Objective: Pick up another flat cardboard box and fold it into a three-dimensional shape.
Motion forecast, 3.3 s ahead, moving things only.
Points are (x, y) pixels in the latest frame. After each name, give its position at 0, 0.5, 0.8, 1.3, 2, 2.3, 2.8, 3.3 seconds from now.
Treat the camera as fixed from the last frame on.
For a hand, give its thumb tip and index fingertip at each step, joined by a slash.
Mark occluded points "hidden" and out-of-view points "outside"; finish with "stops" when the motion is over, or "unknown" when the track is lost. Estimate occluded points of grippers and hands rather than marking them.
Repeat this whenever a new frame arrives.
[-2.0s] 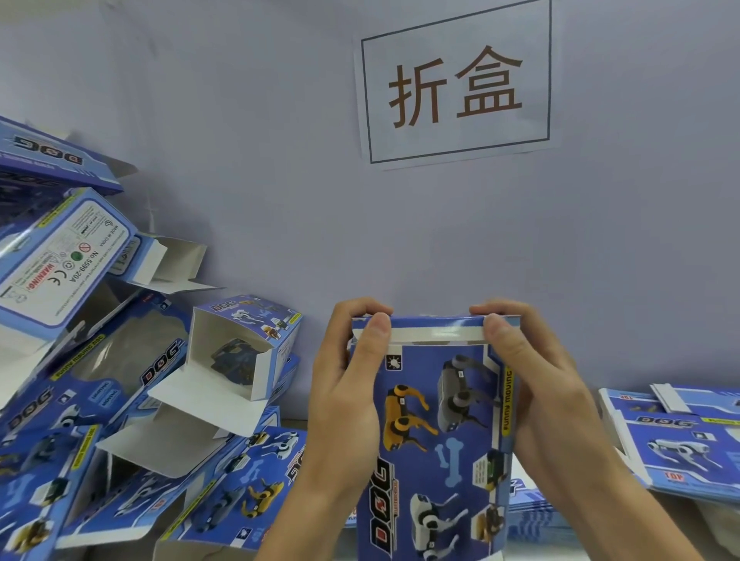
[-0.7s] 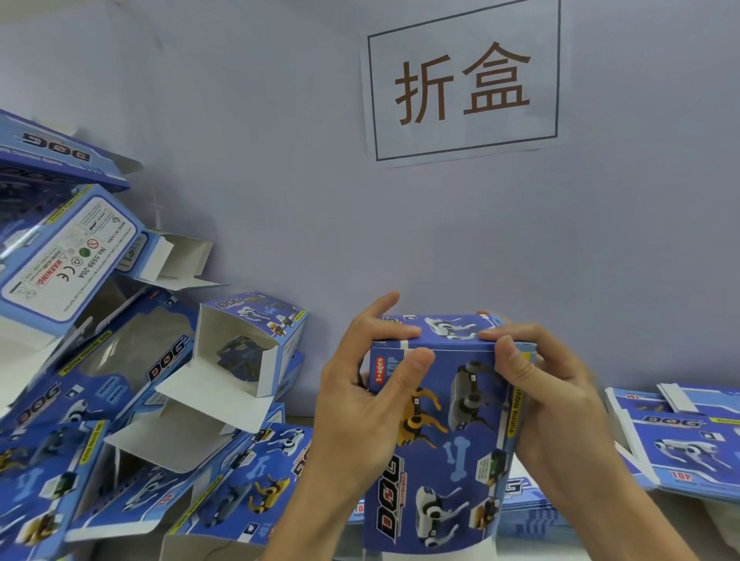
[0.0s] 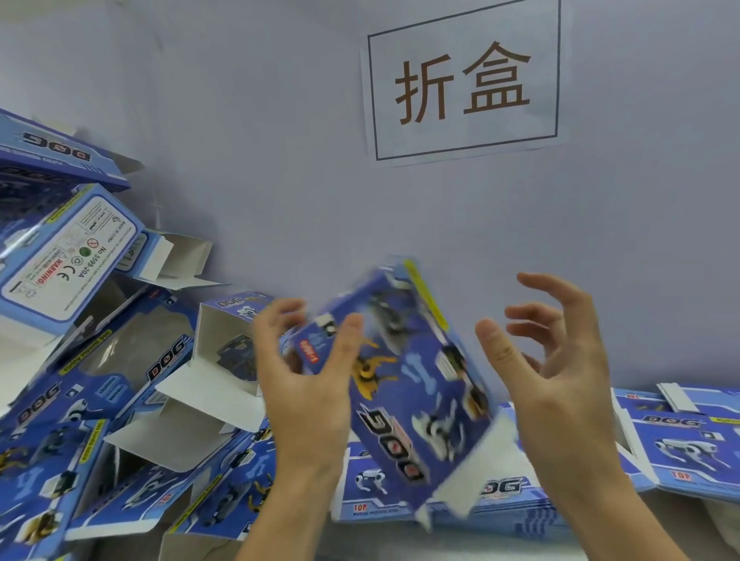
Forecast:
blue robot dog toy box: (399, 387) (389, 331) (511, 363) (438, 462) (454, 495) (453, 499) (458, 494) (464, 474)
left hand: (362, 312)/(313, 297) (316, 332)/(315, 344) (389, 354)/(356, 340) (383, 349)/(366, 321) (388, 386)/(397, 381) (395, 380)/(377, 319) (409, 374)/(410, 395) (385, 356)/(377, 320)
right hand: (478, 318)/(518, 277) (420, 360)/(409, 371) (534, 341)/(540, 316) (429, 409)/(478, 320) (475, 383)/(474, 395) (466, 384)/(464, 340) (479, 378)/(478, 408) (498, 364)/(493, 325)

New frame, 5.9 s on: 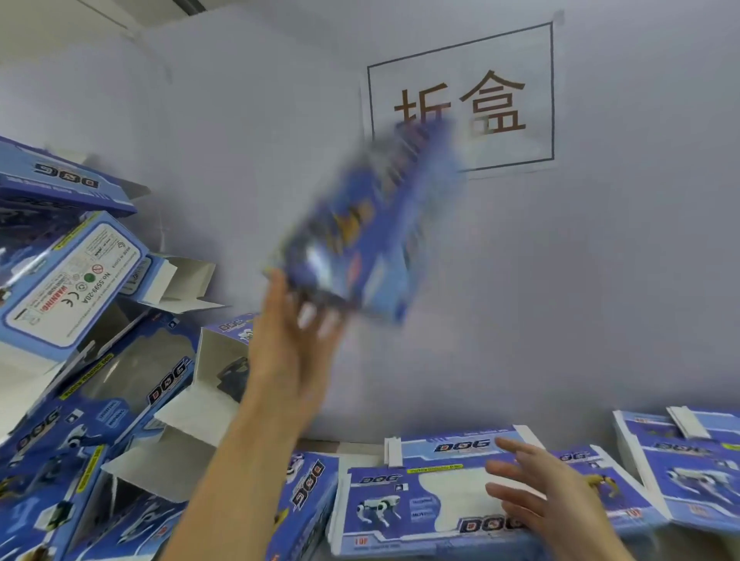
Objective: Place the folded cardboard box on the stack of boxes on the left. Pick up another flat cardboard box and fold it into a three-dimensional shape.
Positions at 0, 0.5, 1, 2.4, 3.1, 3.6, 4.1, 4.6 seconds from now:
blue robot dog toy box: (370, 220) (154, 152) (154, 152) (476, 399) (33, 139) stops
blue robot dog toy box: (480, 500) (480, 500) (496, 500) (483, 505) (483, 505) (479, 507) (482, 473) (479, 350)
left hand: (293, 273)/(334, 271) (440, 456)/(429, 419) (441, 535)/(437, 479) (439, 430)/(421, 386) (436, 311)/(384, 267) (434, 548)/(435, 486) (447, 472)/(429, 469) (372, 373)/(351, 346)
right hand: (514, 455)/(490, 452) (498, 478)/(479, 463) (446, 546)/(445, 476) (500, 405)/(490, 401) (514, 452)/(491, 444) (466, 487)/(455, 462) (477, 476)/(448, 461) (564, 342)/(547, 347)

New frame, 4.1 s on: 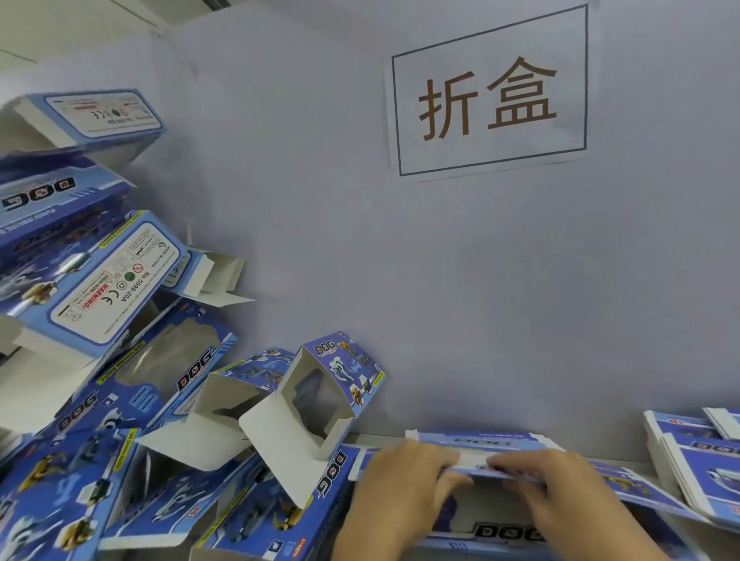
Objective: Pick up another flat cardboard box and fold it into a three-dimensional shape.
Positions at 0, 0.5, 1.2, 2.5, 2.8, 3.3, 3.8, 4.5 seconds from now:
blue robot dog toy box: (509, 468) (511, 343) (517, 371) (505, 387) (526, 412) (434, 420) (427, 402) (475, 417)
left hand: (471, 467)/(452, 463) (399, 364)/(376, 338) (427, 400)/(454, 378) (438, 429)/(461, 390) (478, 450)/(489, 420) (372, 388)/(391, 396) (367, 371)/(385, 365) (489, 399)/(406, 297)
right hand: (502, 472)/(472, 456) (600, 337)/(581, 343) (560, 355)/(516, 342) (486, 420)/(525, 360) (521, 401)/(531, 382) (469, 460)/(466, 375) (431, 486)/(452, 352) (474, 439)/(471, 374)

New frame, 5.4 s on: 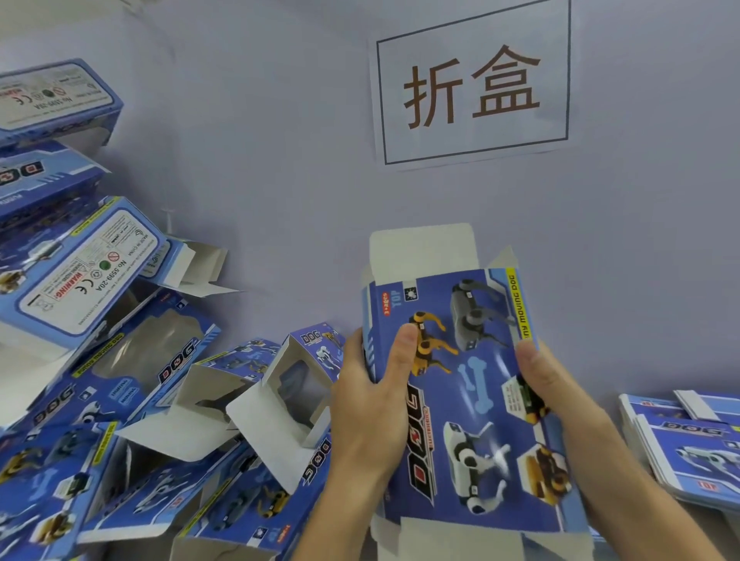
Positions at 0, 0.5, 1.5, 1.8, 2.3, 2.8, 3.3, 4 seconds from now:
blue robot dog toy box: (468, 399) (466, 407) (467, 420) (479, 429) (470, 436) (475, 450) (470, 469) (463, 454)
left hand: (410, 333)/(403, 316) (410, 317)/(437, 325) (401, 319)/(373, 293) (431, 321)/(395, 270) (433, 318)/(393, 269) (392, 307)/(444, 315) (423, 336)/(414, 290) (369, 312)/(398, 297)
right hand: (499, 344)/(484, 365) (507, 366)/(514, 306) (511, 335)/(518, 274) (534, 334)/(531, 291) (506, 330)/(528, 268) (560, 301)/(498, 308) (525, 341)/(510, 305) (490, 376)/(511, 280)

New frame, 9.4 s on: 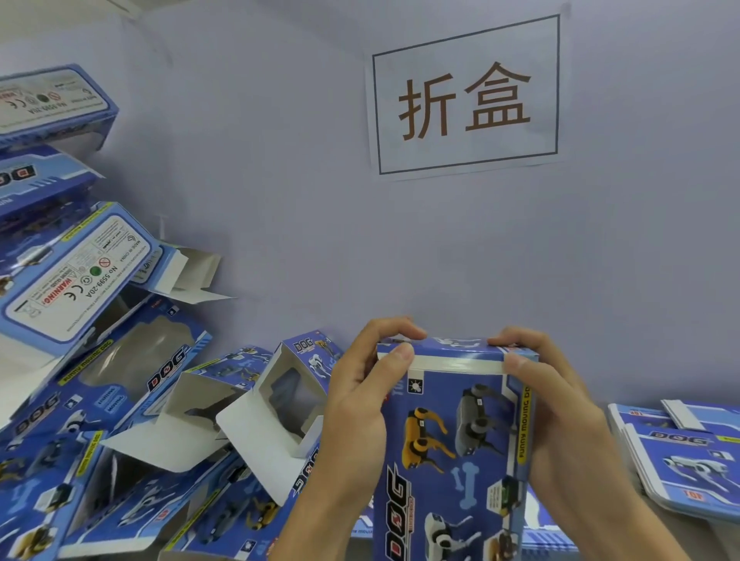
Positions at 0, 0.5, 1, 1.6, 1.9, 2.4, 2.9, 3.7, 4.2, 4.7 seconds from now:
blue robot dog toy box: (453, 463) (457, 466) (458, 461) (453, 460) (453, 457) (440, 439) (379, 339) (448, 472) (461, 500) (459, 510)
left hand: (405, 345)/(418, 341) (424, 339)/(429, 339) (447, 376)/(430, 337) (433, 367)/(426, 353) (436, 366)/(423, 351) (405, 343)/(379, 320) (303, 339)/(299, 349) (401, 366)/(379, 343) (416, 379)/(416, 416) (396, 393)/(401, 369)
right hand: (497, 361)/(493, 348) (519, 361)/(503, 351) (507, 361)/(490, 344) (509, 360)/(489, 348) (507, 364)/(491, 349) (502, 351)/(515, 302) (415, 379)/(411, 391) (447, 417)/(477, 350) (491, 377)/(474, 417) (486, 398)/(469, 384)

